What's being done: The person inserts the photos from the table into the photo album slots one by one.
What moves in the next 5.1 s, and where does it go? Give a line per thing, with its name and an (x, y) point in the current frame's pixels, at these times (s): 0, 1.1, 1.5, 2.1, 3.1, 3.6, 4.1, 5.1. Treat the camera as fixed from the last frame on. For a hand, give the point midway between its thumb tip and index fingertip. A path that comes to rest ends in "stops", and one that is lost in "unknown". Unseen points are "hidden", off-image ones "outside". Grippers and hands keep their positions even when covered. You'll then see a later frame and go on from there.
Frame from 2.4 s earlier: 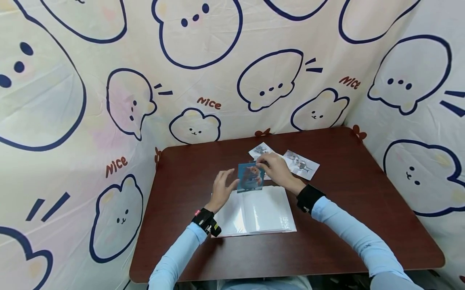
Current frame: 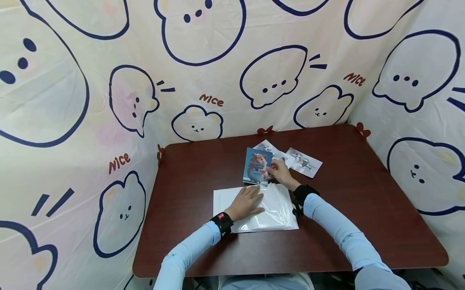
blue photo with orange animal: (258, 167) (261, 169) (259, 175) (259, 179) (262, 198) (264, 204) (255, 204) hidden
left hand: (271, 202) (271, 202) (271, 201) (275, 219) (275, 221) (276, 220) (257, 189) (234, 188)
right hand: (275, 168) (279, 170) (274, 174) (268, 165) (274, 184) (275, 186) (264, 178) (286, 170)

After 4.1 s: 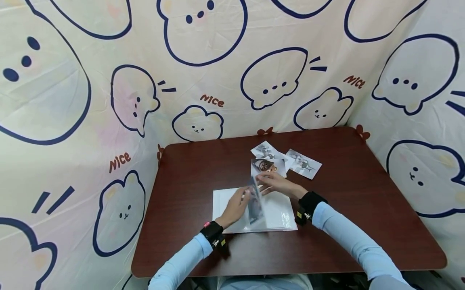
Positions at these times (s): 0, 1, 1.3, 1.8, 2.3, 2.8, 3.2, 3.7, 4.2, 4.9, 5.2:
cartoon girl portrait photo: (267, 166) (266, 167) (267, 167) (269, 164) (262, 164) (255, 186) (254, 180) (257, 163) (257, 163) (260, 172) (261, 172)
left hand: (257, 190) (234, 188) (236, 186) (249, 192) (248, 172) (251, 188) (251, 184) (268, 199) stops
right hand: (264, 179) (286, 171) (289, 171) (290, 168) (280, 158) (268, 172) (272, 181) (275, 166) (274, 166) (278, 174) (278, 173)

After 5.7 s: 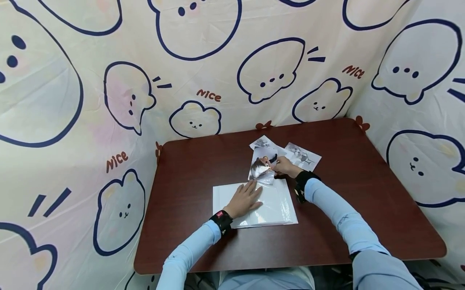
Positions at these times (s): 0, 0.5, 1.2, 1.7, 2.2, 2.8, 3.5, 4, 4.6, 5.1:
cartoon girl portrait photo: (262, 168) (259, 173) (259, 186) (262, 195) (260, 199) hidden hidden hidden hidden hidden
left hand: (269, 195) (269, 195) (275, 216) (275, 216) (268, 197) (228, 177) (242, 190) (265, 209) (262, 210) (261, 197)
right hand: (279, 168) (273, 167) (270, 173) (273, 183) (271, 174) (245, 198) (279, 158) (286, 156) (287, 156) (285, 150)

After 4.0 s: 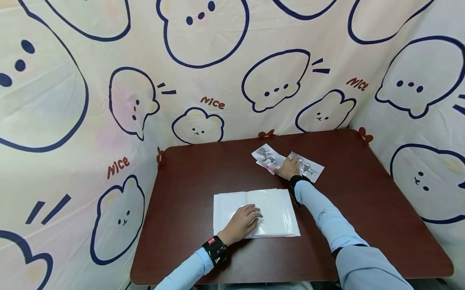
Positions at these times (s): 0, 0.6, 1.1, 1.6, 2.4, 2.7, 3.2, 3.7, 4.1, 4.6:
gray figure photo with pink spot: (269, 158) (269, 160) (271, 157) (264, 172) (261, 178) (265, 171) (258, 170) (257, 173) (261, 170) (262, 168)
left hand: (267, 218) (264, 220) (263, 207) (260, 174) (259, 183) (263, 196) (272, 205) stops
right hand: (289, 165) (289, 165) (288, 158) (277, 164) (276, 178) (282, 172) (273, 170) (273, 173) (278, 174) (279, 172)

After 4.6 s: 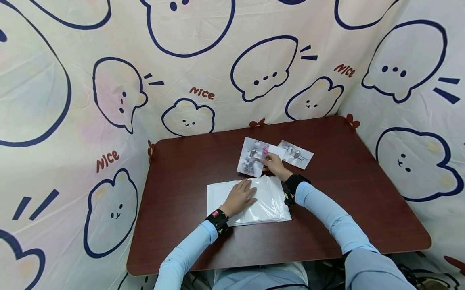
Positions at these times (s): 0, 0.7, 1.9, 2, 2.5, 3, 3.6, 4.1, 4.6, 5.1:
gray figure photo with pink spot: (253, 157) (254, 165) (252, 168) (251, 170) (253, 177) (256, 192) (257, 196) hidden hidden hidden
left hand: (264, 194) (264, 193) (265, 192) (264, 192) (272, 214) (272, 213) (270, 208) (227, 175) (222, 184) (234, 185)
right hand: (270, 161) (270, 164) (268, 167) (267, 168) (262, 164) (266, 179) (266, 177) (243, 199) (255, 188) (279, 160)

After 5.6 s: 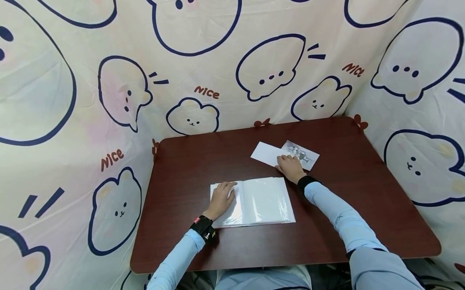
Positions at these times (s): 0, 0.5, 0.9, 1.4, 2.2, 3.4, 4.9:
gray figure photo with white back: (270, 155) (267, 157) (267, 157) (274, 146) (274, 148) (253, 168) (255, 156)
left hand: (243, 187) (243, 188) (245, 188) (254, 189) (253, 188) (250, 174) (269, 192)
right hand: (286, 165) (282, 166) (282, 166) (290, 153) (294, 152) (274, 169) (273, 159)

